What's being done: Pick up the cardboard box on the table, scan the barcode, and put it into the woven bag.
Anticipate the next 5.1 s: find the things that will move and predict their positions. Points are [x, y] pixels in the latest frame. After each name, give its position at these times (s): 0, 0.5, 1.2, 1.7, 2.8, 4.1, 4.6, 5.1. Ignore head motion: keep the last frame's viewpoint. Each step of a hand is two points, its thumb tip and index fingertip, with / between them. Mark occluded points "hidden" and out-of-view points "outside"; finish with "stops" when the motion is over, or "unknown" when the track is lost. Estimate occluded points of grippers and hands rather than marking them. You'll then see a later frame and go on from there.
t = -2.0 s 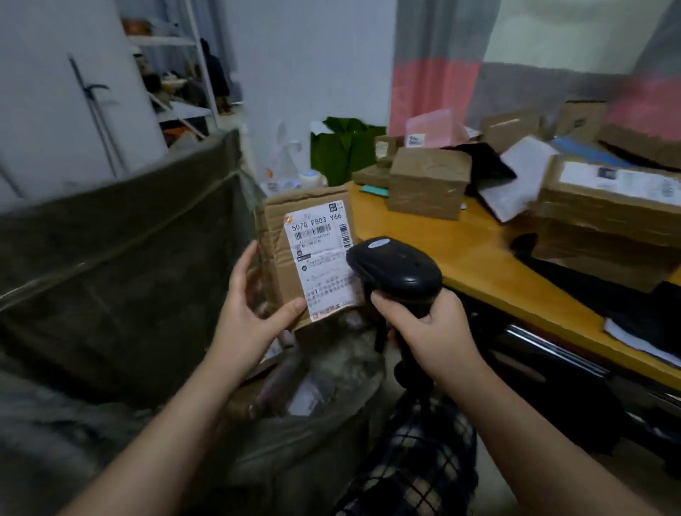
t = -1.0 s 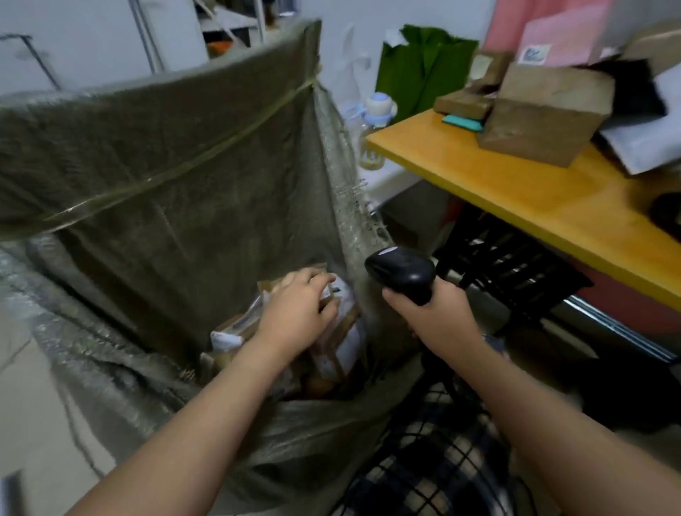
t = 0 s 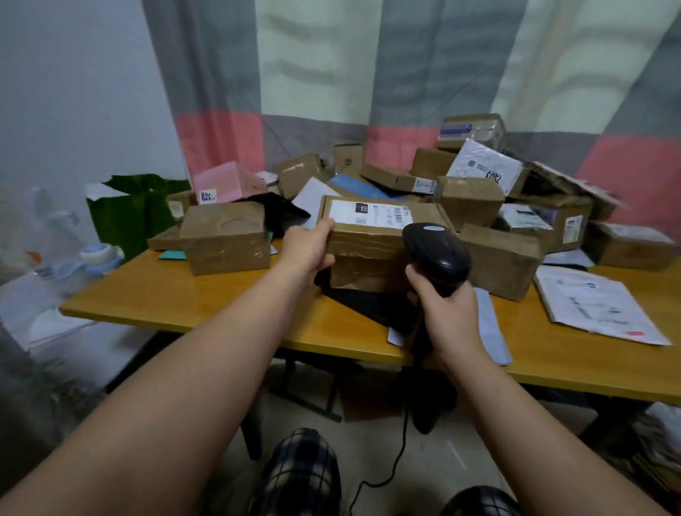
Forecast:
black barcode scanner: [437, 255] [470, 265] [430, 277] [356, 326] [294, 338] [76, 476] [369, 303] [447, 236]
flat cardboard box: [378, 226] [400, 242] [345, 321] [274, 295] [203, 308] outside hidden hidden
cardboard box with blue-topped label: [368, 272] [368, 272] [368, 272] [368, 272] [368, 272] [368, 272] [368, 272] [377, 249]
left hand: [330, 214]/[327, 230] [366, 309]/[332, 284] [312, 279]/[305, 273] [248, 260]/[238, 267] [171, 287]/[155, 275] outside [300, 316]/[291, 290] [354, 252]/[351, 254]
right hand: [405, 266]/[417, 256] [403, 271]/[441, 259] [388, 327]/[400, 280] [329, 360]/[336, 337] [267, 376]/[270, 351] outside/[85, 496] [349, 325]/[358, 312] [423, 239]/[429, 234]

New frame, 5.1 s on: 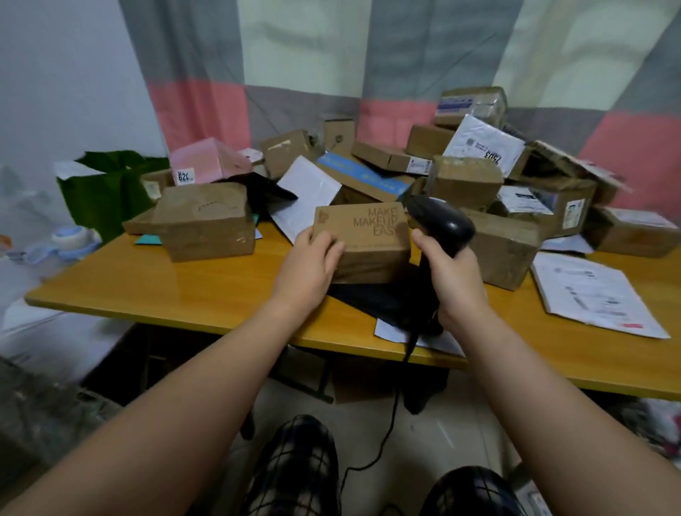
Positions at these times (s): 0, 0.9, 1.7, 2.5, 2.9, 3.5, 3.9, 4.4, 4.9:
black barcode scanner: [439, 225] [428, 281] [384, 297] [378, 318] [371, 317] [288, 356] [83, 468] outside outside
cardboard box with blue-topped label: [362, 240] [320, 291] [311, 269] [306, 268] [304, 266] [218, 303] outside outside outside
large gray-green woven bag: [43, 436] [43, 436] [43, 436] [43, 436] [43, 436] [43, 436] [43, 436] outside outside
left hand: [340, 240]/[338, 242] [258, 279]/[265, 254] [294, 264]/[258, 195] [294, 295]/[268, 258] [292, 293]/[269, 258] [208, 349]/[155, 290] outside outside outside
right hand: [414, 228]/[421, 221] [394, 283]/[392, 279] [350, 324]/[388, 295] [351, 341]/[360, 328] [344, 344]/[353, 331] [260, 392]/[263, 380] outside/[77, 478] outside outside

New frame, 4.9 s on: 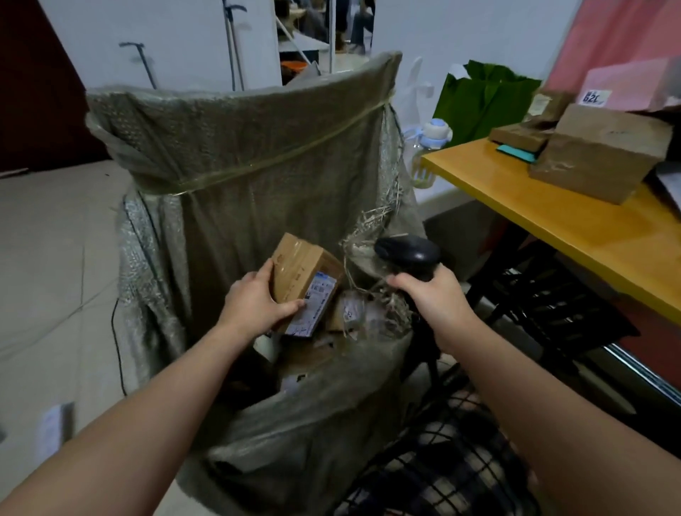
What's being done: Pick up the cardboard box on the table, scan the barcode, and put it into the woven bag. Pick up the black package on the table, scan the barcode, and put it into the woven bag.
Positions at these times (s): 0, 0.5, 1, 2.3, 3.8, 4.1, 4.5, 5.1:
black barcode scanner: [409, 255] [401, 295] [589, 268] outside outside [605, 224] [429, 265] [429, 286]
cardboard box with blue-topped label: [305, 284] [317, 329] hidden hidden hidden hidden hidden hidden
black plastic package: outside outside outside outside outside [583, 164] [357, 262] [354, 348]
large gray-green woven bag: [261, 271] [267, 264] [270, 237] stops
left hand: [304, 300]/[270, 254] [321, 340]/[306, 303] [503, 261]/[497, 226] outside outside [495, 172]/[504, 169] [332, 254]/[332, 256] [359, 295]/[354, 292]
right hand: [386, 276]/[392, 262] [382, 309]/[401, 295] [553, 281]/[575, 272] outside outside [572, 245]/[584, 252] [415, 283]/[429, 286] [414, 297]/[428, 305]

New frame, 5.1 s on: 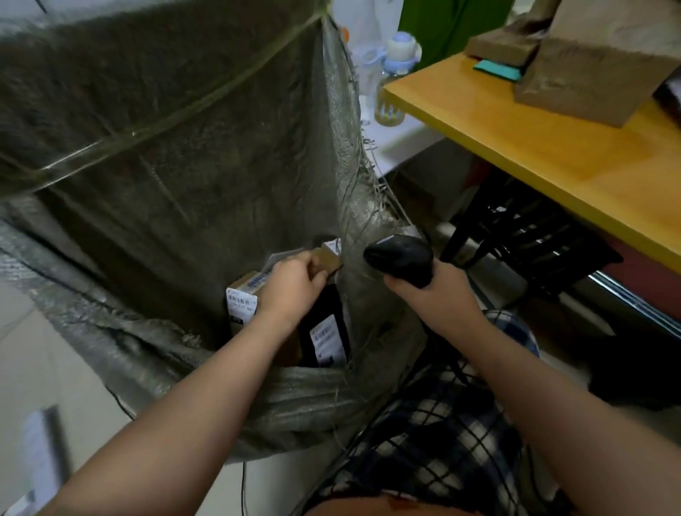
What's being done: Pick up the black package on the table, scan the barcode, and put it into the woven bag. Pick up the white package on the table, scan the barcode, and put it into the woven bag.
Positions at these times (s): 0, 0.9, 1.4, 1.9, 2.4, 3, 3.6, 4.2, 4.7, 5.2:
black barcode scanner: [400, 259] outside outside outside outside outside outside [381, 258] [458, 231] [457, 244]
white plastic package: outside outside outside outside outside outside outside [281, 242] [312, 230] [343, 267]
large gray-green woven bag: [197, 223] [197, 223] [197, 223] [197, 223] [197, 223] [197, 223] [197, 223] [197, 223] [201, 218] [218, 224]
left hand: [324, 272]/[318, 268] outside outside outside outside outside outside [250, 210]/[250, 211] [285, 204]/[286, 204] [323, 242]/[322, 240]
right hand: [383, 274]/[400, 281] outside outside outside outside outside outside [368, 274]/[381, 261] [433, 255]/[437, 245] [432, 262]/[444, 250]

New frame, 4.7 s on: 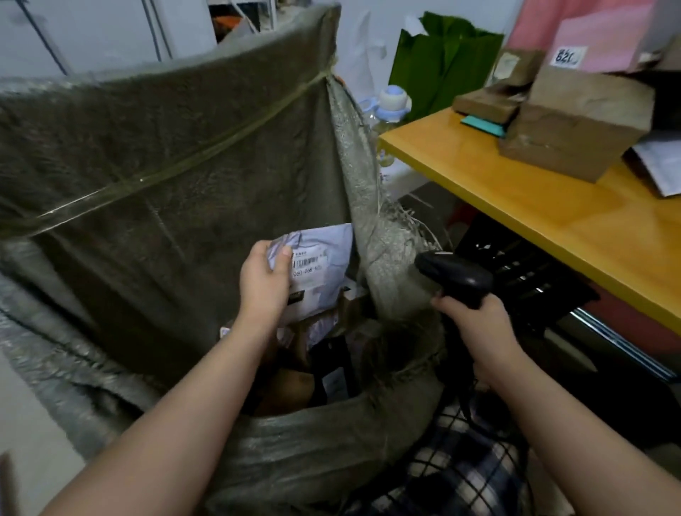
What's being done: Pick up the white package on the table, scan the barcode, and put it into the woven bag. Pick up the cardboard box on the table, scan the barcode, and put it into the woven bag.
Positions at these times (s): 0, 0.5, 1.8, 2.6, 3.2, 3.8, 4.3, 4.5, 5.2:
black barcode scanner: [454, 277] [453, 289] outside outside outside outside outside outside outside
white plastic package: [311, 271] [339, 307] hidden hidden hidden hidden hidden hidden hidden
taped cardboard box with handwritten label: [576, 122] [576, 122] [589, 116] outside outside outside outside stops
large gray-green woven bag: [202, 261] [233, 273] [537, 136] stops
left hand: [284, 245]/[285, 244] [319, 281]/[318, 279] [573, 96]/[551, 77] [664, 135]/[648, 131] [659, 175]/[648, 177] outside outside outside outside
right hand: [431, 300]/[434, 290] [429, 305]/[440, 294] outside outside outside outside outside outside outside

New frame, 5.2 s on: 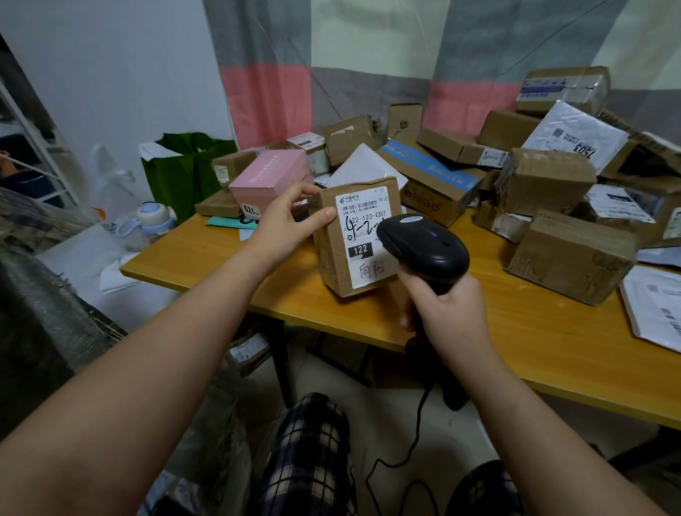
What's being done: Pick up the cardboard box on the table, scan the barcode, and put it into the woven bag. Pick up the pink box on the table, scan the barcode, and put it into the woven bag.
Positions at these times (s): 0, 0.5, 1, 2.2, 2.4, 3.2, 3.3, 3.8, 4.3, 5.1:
black barcode scanner: [425, 249] [362, 265] [109, 427] [342, 247] [332, 183] [368, 178] [381, 185] [406, 224] [422, 222] [421, 241]
taped cardboard box with handwritten label: [359, 236] [283, 249] outside hidden hidden hidden hidden hidden hidden hidden
pink box: [270, 181] [270, 181] [270, 181] [270, 181] [273, 176] [301, 182] [314, 214] [342, 254] [347, 244] [352, 253]
left hand: [335, 208]/[328, 193] [275, 259]/[221, 226] outside [278, 275]/[269, 250] [282, 207]/[262, 184] [278, 181]/[271, 177] [287, 206]/[285, 199] [305, 220]/[299, 209] [336, 245]/[319, 214] [336, 278]/[305, 227]
right hand: [396, 269]/[397, 277] [337, 293]/[341, 265] [93, 470]/[107, 426] [323, 265]/[331, 273] [316, 195]/[324, 209] [348, 185]/[350, 190] [359, 193]/[363, 193] [383, 234]/[388, 228] [396, 235]/[403, 221] [397, 254]/[407, 242]

